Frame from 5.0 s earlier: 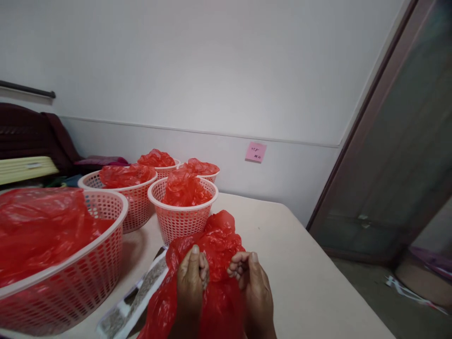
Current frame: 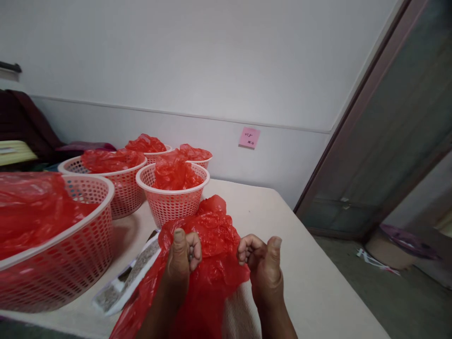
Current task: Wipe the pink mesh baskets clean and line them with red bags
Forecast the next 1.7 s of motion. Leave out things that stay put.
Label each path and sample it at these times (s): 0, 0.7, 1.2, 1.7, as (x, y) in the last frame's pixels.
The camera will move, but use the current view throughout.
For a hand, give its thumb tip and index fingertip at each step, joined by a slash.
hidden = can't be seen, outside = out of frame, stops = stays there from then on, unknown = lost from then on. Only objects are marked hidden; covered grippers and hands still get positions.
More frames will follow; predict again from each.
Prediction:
left hand: (178, 228)/(198, 256) (199, 229)/(200, 252) (211, 260)/(206, 265) (212, 252)/(206, 259)
right hand: (279, 237)/(240, 254) (238, 232)/(229, 246) (221, 260)/(224, 248) (217, 267)/(219, 257)

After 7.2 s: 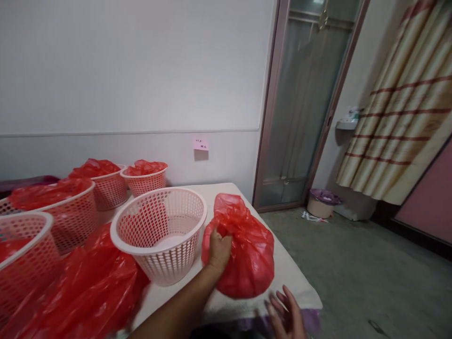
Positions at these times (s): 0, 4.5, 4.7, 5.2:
red plastic liner bag: (240, 249) (212, 181) stops
crumpled bunch of red plastic bags: (83, 287) (101, 255) (95, 262) (95, 262)
brown, grey and white striped towel: hidden (47, 325) (47, 325) (59, 324)
left hand: (233, 231)/(235, 226) (112, 265)/(115, 263) (87, 313)/(93, 316) (90, 307)/(94, 300)
right hand: (264, 302)/(274, 284) (202, 268)/(202, 261) stops

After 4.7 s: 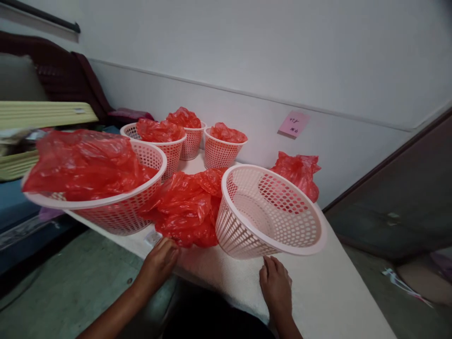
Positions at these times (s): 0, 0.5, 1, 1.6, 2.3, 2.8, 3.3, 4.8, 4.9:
brown, grey and white striped towel: (153, 238) (159, 242) (164, 246) (158, 307) (167, 326) outside outside outside outside
left hand: (178, 249)/(179, 251) (172, 237)/(174, 232) (157, 253)/(162, 230) (130, 287)/(133, 270) (126, 329)/(130, 297) unknown

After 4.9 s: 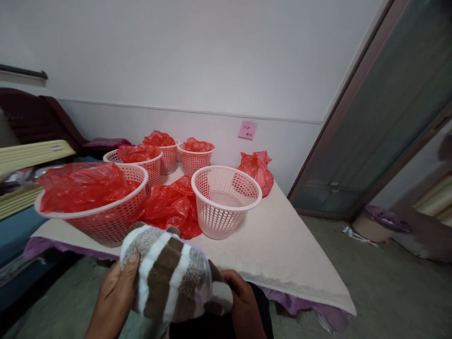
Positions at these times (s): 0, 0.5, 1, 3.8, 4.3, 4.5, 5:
brown, grey and white striped towel: (173, 276) (190, 267) (192, 276) (208, 301) (209, 295) (209, 293) (211, 287)
left hand: (144, 248)/(150, 243) (166, 244)/(168, 235) (171, 246)/(168, 232) unknown
right hand: (218, 282)/(216, 286) (225, 276)/(223, 258) (241, 265)/(238, 271) (228, 299)/(225, 282) unknown

